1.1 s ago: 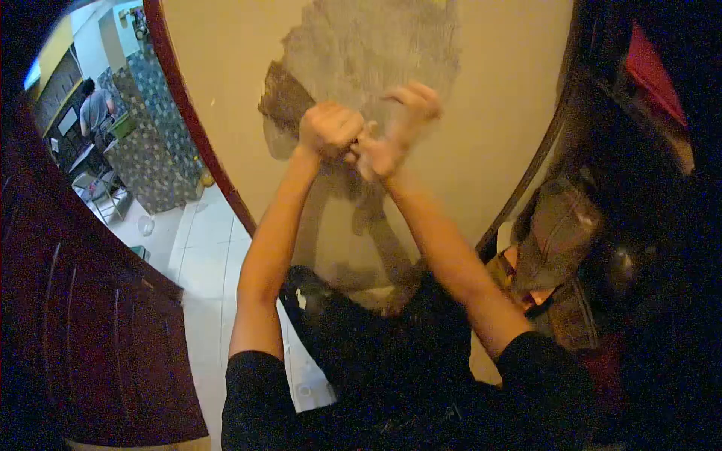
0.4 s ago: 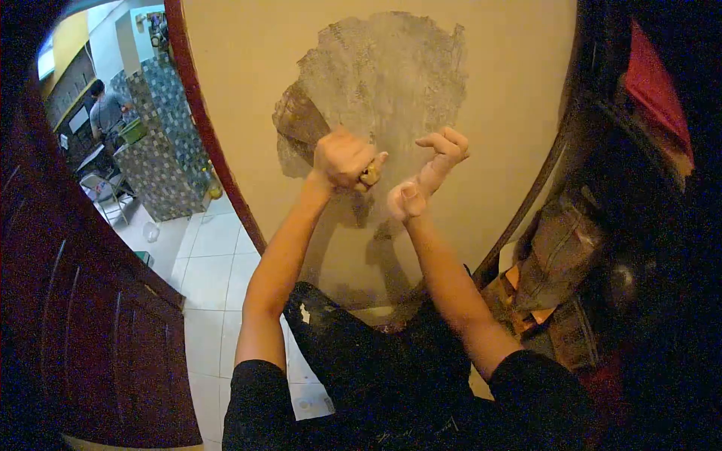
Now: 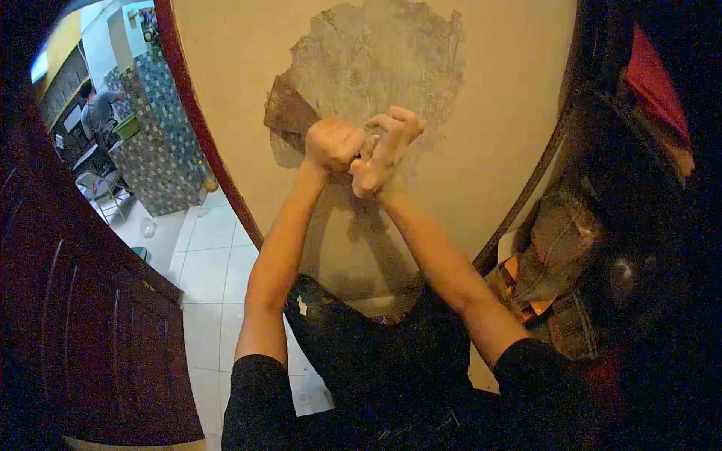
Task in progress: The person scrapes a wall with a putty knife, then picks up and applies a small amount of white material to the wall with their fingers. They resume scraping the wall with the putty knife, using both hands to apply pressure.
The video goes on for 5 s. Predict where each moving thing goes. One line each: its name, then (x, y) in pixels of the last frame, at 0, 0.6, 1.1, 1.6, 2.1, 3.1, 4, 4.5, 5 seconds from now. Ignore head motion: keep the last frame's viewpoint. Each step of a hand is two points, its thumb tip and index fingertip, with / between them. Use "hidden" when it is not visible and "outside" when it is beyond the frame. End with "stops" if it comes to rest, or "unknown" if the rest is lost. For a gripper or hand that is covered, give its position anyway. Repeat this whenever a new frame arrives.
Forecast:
putty knife with wooden handle: (302, 124) (296, 132) (297, 139) (302, 136) (300, 135) hidden (281, 148) (287, 145) (288, 148)
left hand: (370, 145)/(353, 146) (365, 147)/(347, 153) (364, 145)/(344, 150) (380, 115)/(356, 126) (380, 122)/(356, 136) unknown
right hand: (346, 160)/(374, 116) (374, 175)/(392, 127) (354, 179)/(376, 140) (392, 164)/(426, 119) (397, 157)/(427, 112) (411, 168)/(436, 117) (348, 150)/(381, 98) (349, 156)/(379, 108) (355, 159)/(381, 115)

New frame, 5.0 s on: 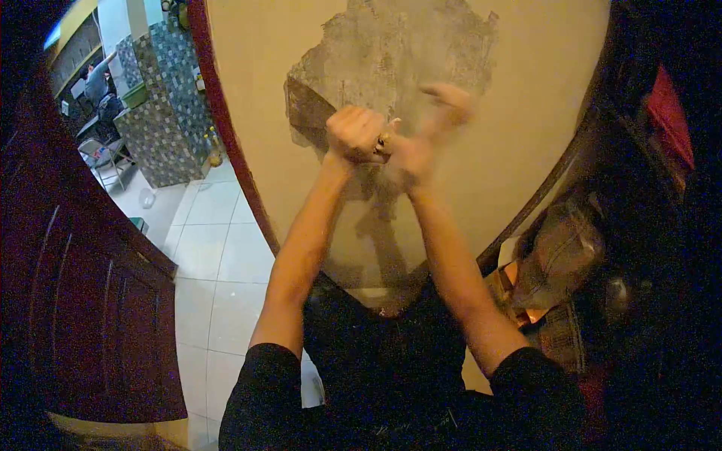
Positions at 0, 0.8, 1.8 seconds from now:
right hand: (390, 142)/(419, 101) (382, 140)/(419, 102) (400, 137)/(417, 128)

